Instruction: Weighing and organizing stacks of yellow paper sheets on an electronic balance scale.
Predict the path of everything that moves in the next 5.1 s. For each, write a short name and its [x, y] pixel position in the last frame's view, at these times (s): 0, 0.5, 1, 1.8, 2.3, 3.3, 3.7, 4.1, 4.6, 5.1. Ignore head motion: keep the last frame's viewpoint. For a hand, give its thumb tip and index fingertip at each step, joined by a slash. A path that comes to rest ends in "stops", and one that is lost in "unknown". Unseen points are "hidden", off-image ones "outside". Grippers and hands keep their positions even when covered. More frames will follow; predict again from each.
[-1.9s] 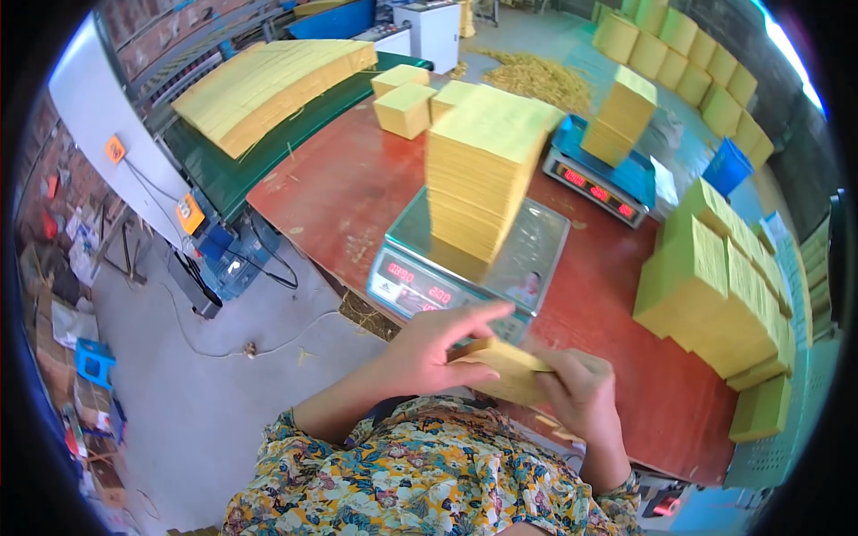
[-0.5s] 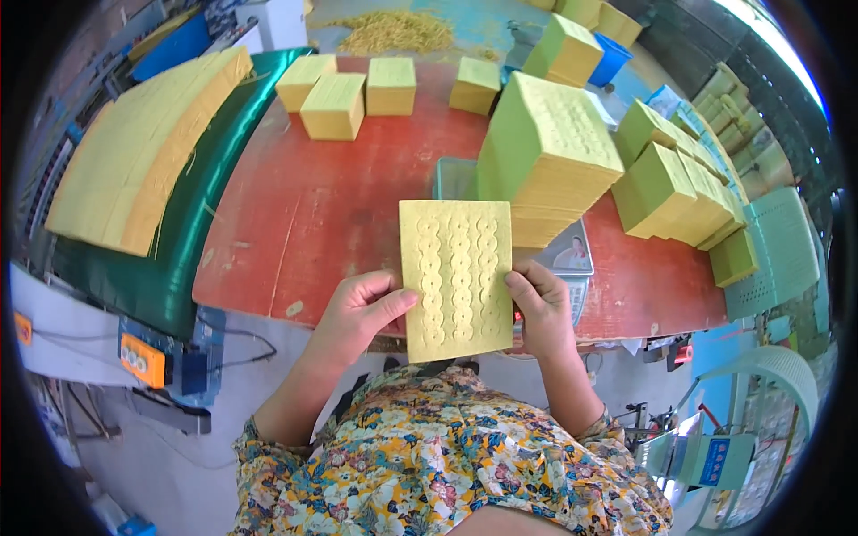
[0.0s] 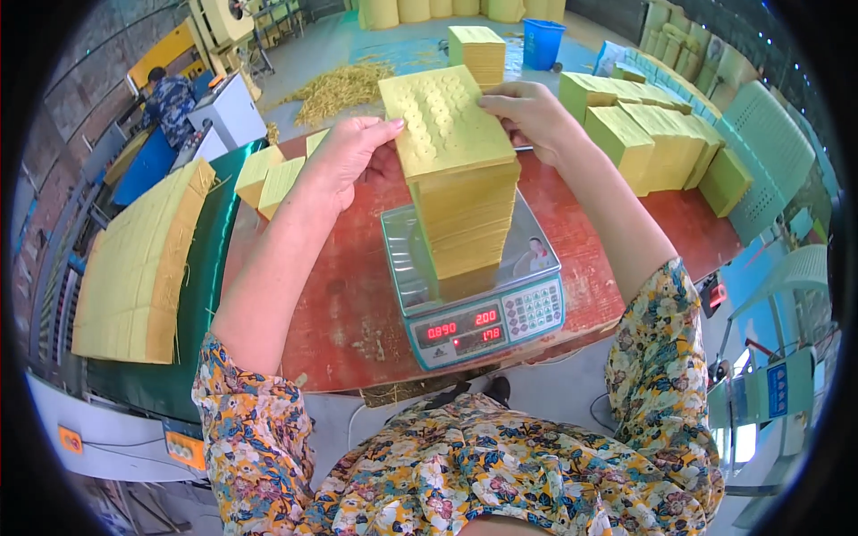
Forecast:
thin bundle of embossed yellow sheets: [444, 121] [453, 134] [457, 138] [462, 135] [462, 135] [462, 135] [462, 135] [463, 126] [478, 99] [578, 292]
left hand: [401, 122]/[403, 143] [408, 136]/[406, 158] [409, 139]/[402, 163] [333, 254]/[339, 276] [563, 424]/[559, 423] [571, 422]/[562, 408] [449, 187]/[453, 163] [446, 171]/[443, 155] [448, 125]/[457, 121] [604, 330]/[601, 312]
right hand: [482, 99]/[479, 103] [478, 115]/[474, 115] [480, 124]/[479, 125] [544, 175]/[534, 165] [545, 412]/[527, 406] [538, 419]/[517, 397] [489, 375]/[471, 364] [473, 354]/[456, 345] [529, 310]/[510, 306] [591, 295]/[580, 279]

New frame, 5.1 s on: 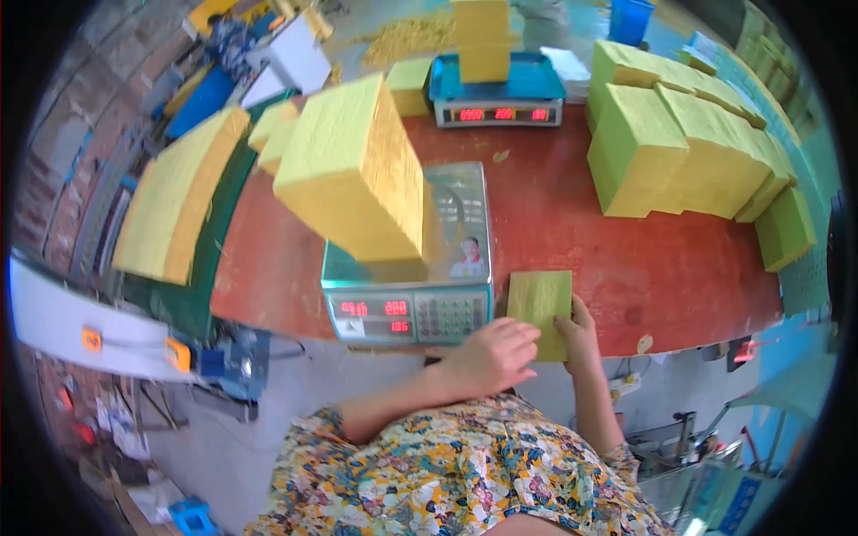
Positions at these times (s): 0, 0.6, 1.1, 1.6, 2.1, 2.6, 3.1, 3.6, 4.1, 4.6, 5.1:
tall stack of yellow paper: [359, 172] [359, 172] [359, 172] [363, 169] [419, 188] [545, 228] [716, 249] [753, 250] [765, 260] [772, 250] [779, 242]
left hand: [530, 371]/[532, 350] [494, 375]/[490, 364] [255, 185]/[263, 169] [314, 134]/[329, 143] [361, 139]/[381, 147] [494, 155]/[513, 173] [720, 215]/[711, 221] [767, 225]/[747, 229] [754, 232]/[787, 226] [762, 248]/[789, 237] [762, 257]/[774, 224]
right hand: [556, 319]/[555, 294] [561, 314]/[567, 284] [557, 290]/[556, 266] [441, 252]/[439, 224] [463, 297]/[435, 292] [564, 323]/[554, 305] [718, 300]/[705, 292] [730, 314]/[733, 306] [712, 302]/[730, 308] [739, 287]/[753, 294] [749, 287]/[756, 294]

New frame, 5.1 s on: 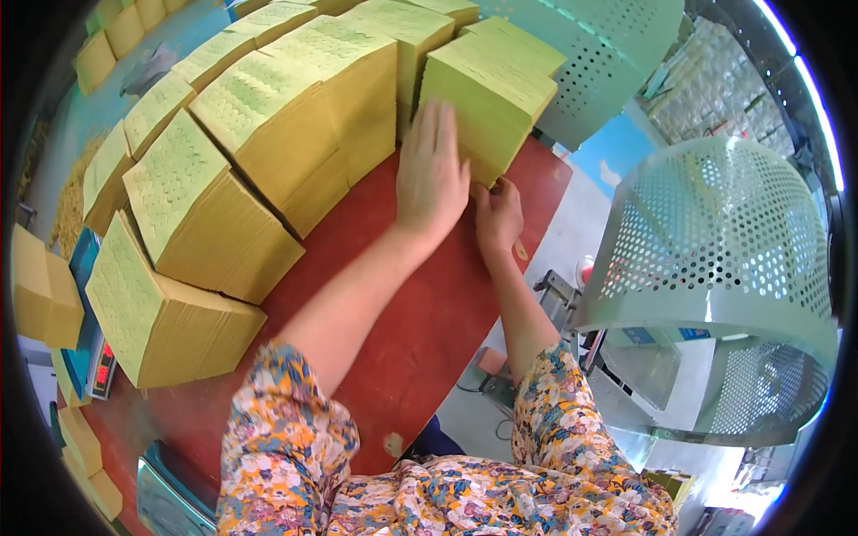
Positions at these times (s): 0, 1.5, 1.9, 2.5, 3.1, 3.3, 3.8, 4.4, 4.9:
left hand: [464, 161]/[448, 105] [424, 133]/[418, 95] [424, 132]/[425, 96] [410, 77]/[426, 89] [416, 77]/[422, 83] [396, 111]/[401, 112] [401, 119]/[412, 114] [405, 114]/[412, 109] [410, 93]/[411, 87]
right hand: [481, 188]/[500, 181] [487, 195]/[513, 168] [484, 197]/[512, 166] [479, 198]/[511, 165] [485, 195]/[516, 165] [494, 198]/[521, 171] [489, 194]/[515, 166] [488, 196]/[514, 168] [481, 192]/[506, 169]

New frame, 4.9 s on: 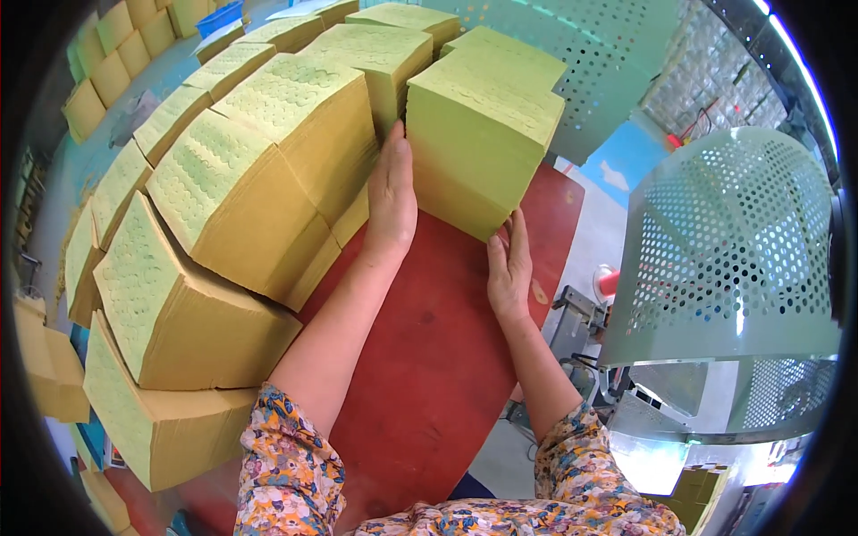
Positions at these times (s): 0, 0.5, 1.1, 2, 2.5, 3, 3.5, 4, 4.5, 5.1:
left hand: [396, 134]/[399, 122] [417, 194]/[390, 163] [452, 484]/[451, 455] outside outside unknown
right hand: [493, 234]/[518, 203] [479, 236]/[506, 200] [416, 427]/[409, 406] outside outside unknown

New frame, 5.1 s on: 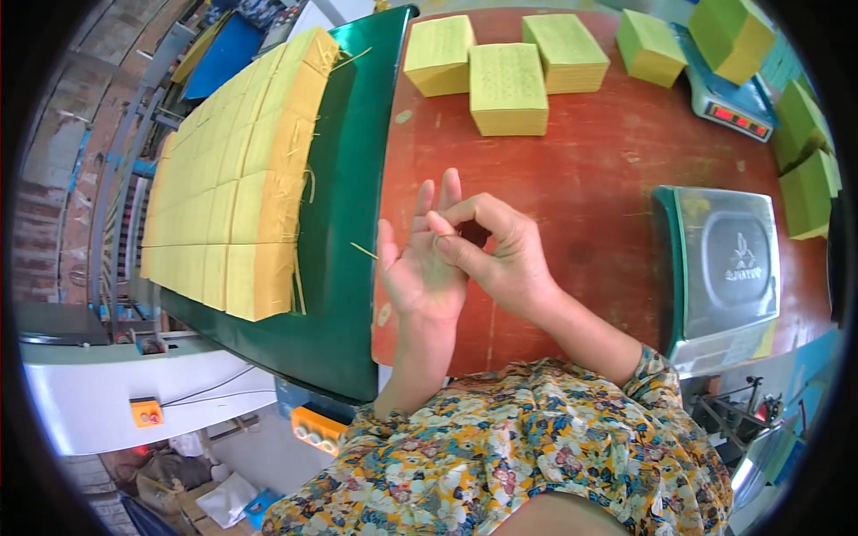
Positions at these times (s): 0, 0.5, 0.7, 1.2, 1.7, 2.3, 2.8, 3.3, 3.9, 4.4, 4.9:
left hand: [378, 219]/[430, 181] [352, 195]/[389, 152] [351, 194]/[388, 154] [345, 182]/[391, 152] [353, 177]/[402, 151] unknown
right hand: [440, 240]/[447, 229] [380, 207]/[403, 200] [380, 203]/[396, 195] [429, 170]/[424, 174] [460, 147]/[441, 147] [460, 146]/[444, 150] [460, 157]/[447, 147] [466, 155]/[452, 154] [473, 155]/[452, 154] [474, 160]/[455, 153] [479, 160]/[465, 160]

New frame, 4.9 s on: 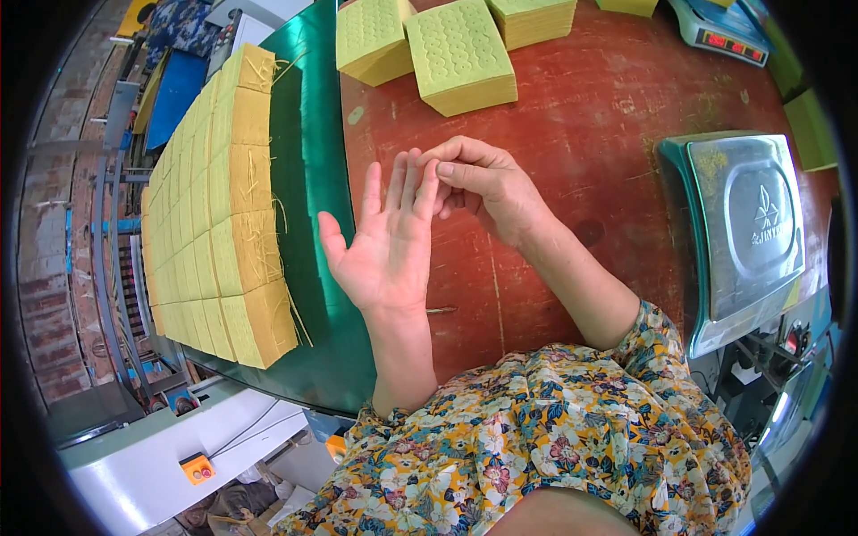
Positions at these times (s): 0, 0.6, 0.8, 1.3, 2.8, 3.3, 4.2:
short stack of yellow paper: [461, 56] [461, 56] [461, 56] [461, 56] [554, 342] [591, 380] [576, 364]
left hand: [320, 211]/[376, 166] [327, 213]/[378, 162] [323, 220]/[370, 157] [330, 217]/[377, 156] [514, 325]/[504, 293] [584, 361]/[562, 315] [502, 331]/[530, 305]
right hand: [441, 160]/[425, 162] [444, 164]/[428, 162] [448, 166]/[425, 155] [456, 164]/[427, 151] [595, 341]/[586, 328] [595, 361]/[580, 356] [621, 323]/[614, 314]

